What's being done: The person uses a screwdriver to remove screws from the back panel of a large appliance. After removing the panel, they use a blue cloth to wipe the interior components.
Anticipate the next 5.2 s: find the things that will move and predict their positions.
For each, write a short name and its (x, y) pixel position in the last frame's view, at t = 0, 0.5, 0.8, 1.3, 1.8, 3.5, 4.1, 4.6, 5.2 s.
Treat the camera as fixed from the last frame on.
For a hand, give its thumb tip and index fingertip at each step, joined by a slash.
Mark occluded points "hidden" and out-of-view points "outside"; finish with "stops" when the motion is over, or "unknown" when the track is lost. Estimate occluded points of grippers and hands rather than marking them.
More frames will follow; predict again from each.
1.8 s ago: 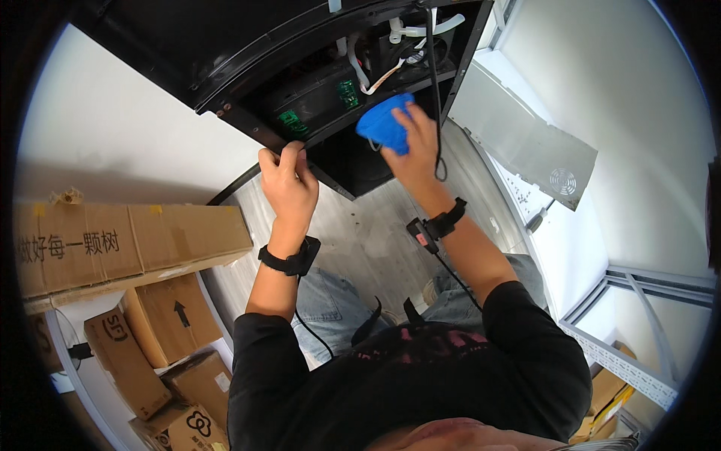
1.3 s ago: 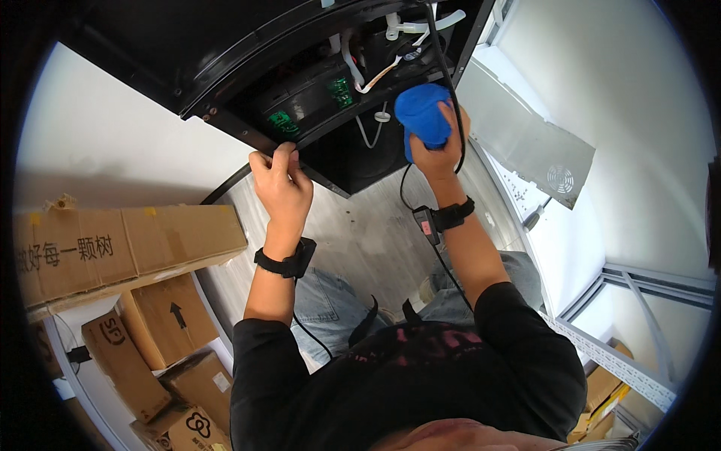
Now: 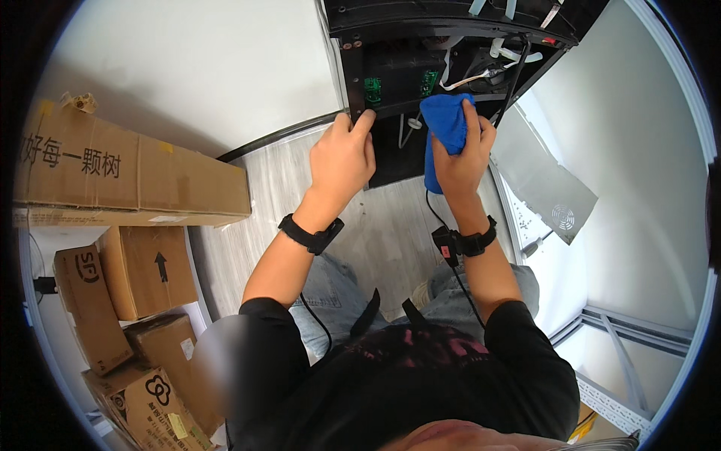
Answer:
blue cloth: (445, 122) (397, 107) (412, 103) (415, 97) (403, 97) (402, 100) (411, 94) (402, 95) (407, 98)
left hand: (366, 133)/(371, 116) (361, 138)/(369, 115) (362, 133)/(371, 115) (374, 130)/(373, 84) (372, 116)/(364, 56) (367, 118)/(369, 58) stops
right hand: (437, 133)/(458, 104) (404, 128)/(404, 97) (416, 126)/(418, 93) (434, 116)/(435, 73) (418, 116)/(409, 76) (416, 121)/(412, 74) (425, 116)/(417, 67) (420, 118)/(410, 70) (407, 114)/(412, 65)

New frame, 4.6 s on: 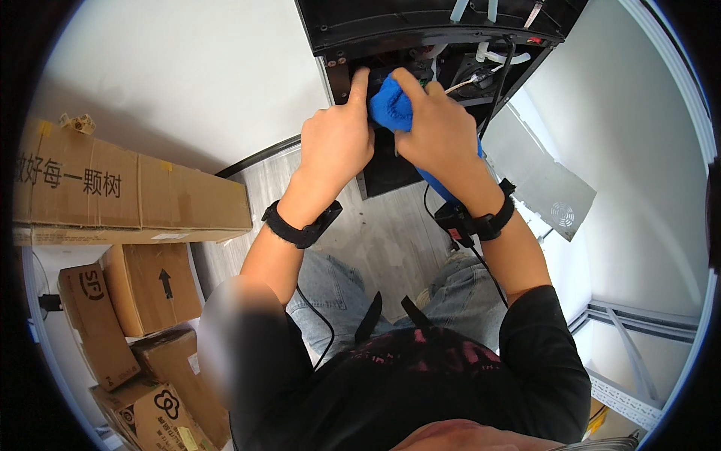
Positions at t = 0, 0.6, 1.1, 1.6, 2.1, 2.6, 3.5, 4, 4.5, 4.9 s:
blue cloth: (392, 106) (398, 108) (402, 116) (385, 112) (389, 109) (388, 112) (402, 103) (414, 104) (432, 110) (421, 104)
right hand: (411, 127)/(399, 81) (398, 124)/(401, 75) (400, 136)/(401, 86) (398, 127)/(383, 83) (387, 127)/(384, 81) (395, 127)/(384, 84) (418, 124)/(410, 77) (432, 123)/(417, 77) (445, 126)/(434, 80) (432, 122)/(429, 75)

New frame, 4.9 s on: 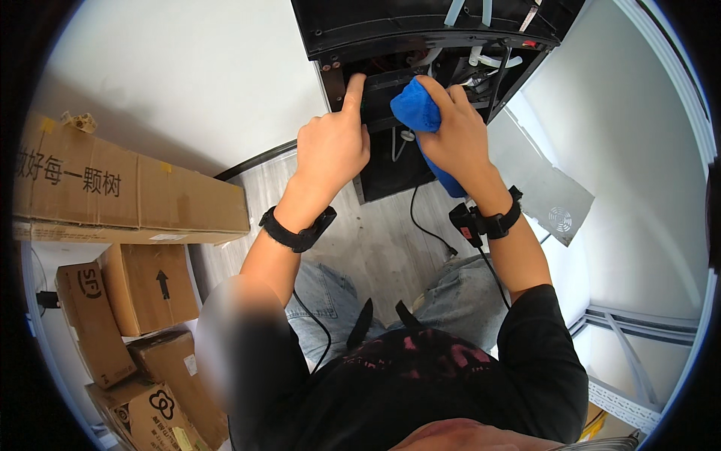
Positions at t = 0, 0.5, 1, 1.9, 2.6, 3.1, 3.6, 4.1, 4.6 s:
blue cloth: (416, 108) (417, 109) (413, 111) (427, 105) (422, 105) (415, 103) (395, 113) (388, 117) (385, 124)
left hand: (356, 130)/(356, 77) (354, 127)/(355, 75) (355, 126)/(354, 75) (354, 126)/(355, 75) (353, 127)/(353, 76) (353, 125)/(355, 76) (353, 130)/(356, 77) (353, 131)/(354, 75) (355, 172)/(353, 112)
right hand: (427, 126)/(423, 79) (429, 128)/(423, 79) (420, 132)/(421, 82) (430, 123)/(436, 75) (426, 124)/(428, 75) (420, 120)/(425, 72) (409, 130)/(397, 82) (401, 136)/(395, 87) (396, 141)/(385, 101)

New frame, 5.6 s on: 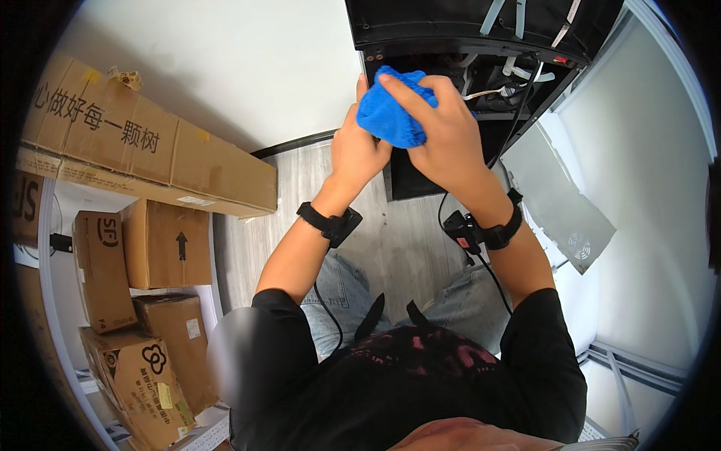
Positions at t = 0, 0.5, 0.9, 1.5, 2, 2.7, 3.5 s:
blue cloth: (392, 110) (386, 105) (388, 109) (386, 107) (396, 128) (393, 145) (406, 146)
left hand: (391, 128)/(360, 79) (399, 122)/(362, 76) (402, 122)/(362, 76) (401, 122)/(361, 74) (382, 147)/(366, 94) (378, 143)/(368, 95) (384, 147)/(366, 100)
right hand: (413, 126)/(387, 82) (403, 122)/(380, 78) (406, 125)/(381, 82) (406, 123)/(378, 78) (417, 142)/(389, 105) (410, 156)/(386, 124) (421, 156)/(404, 124)

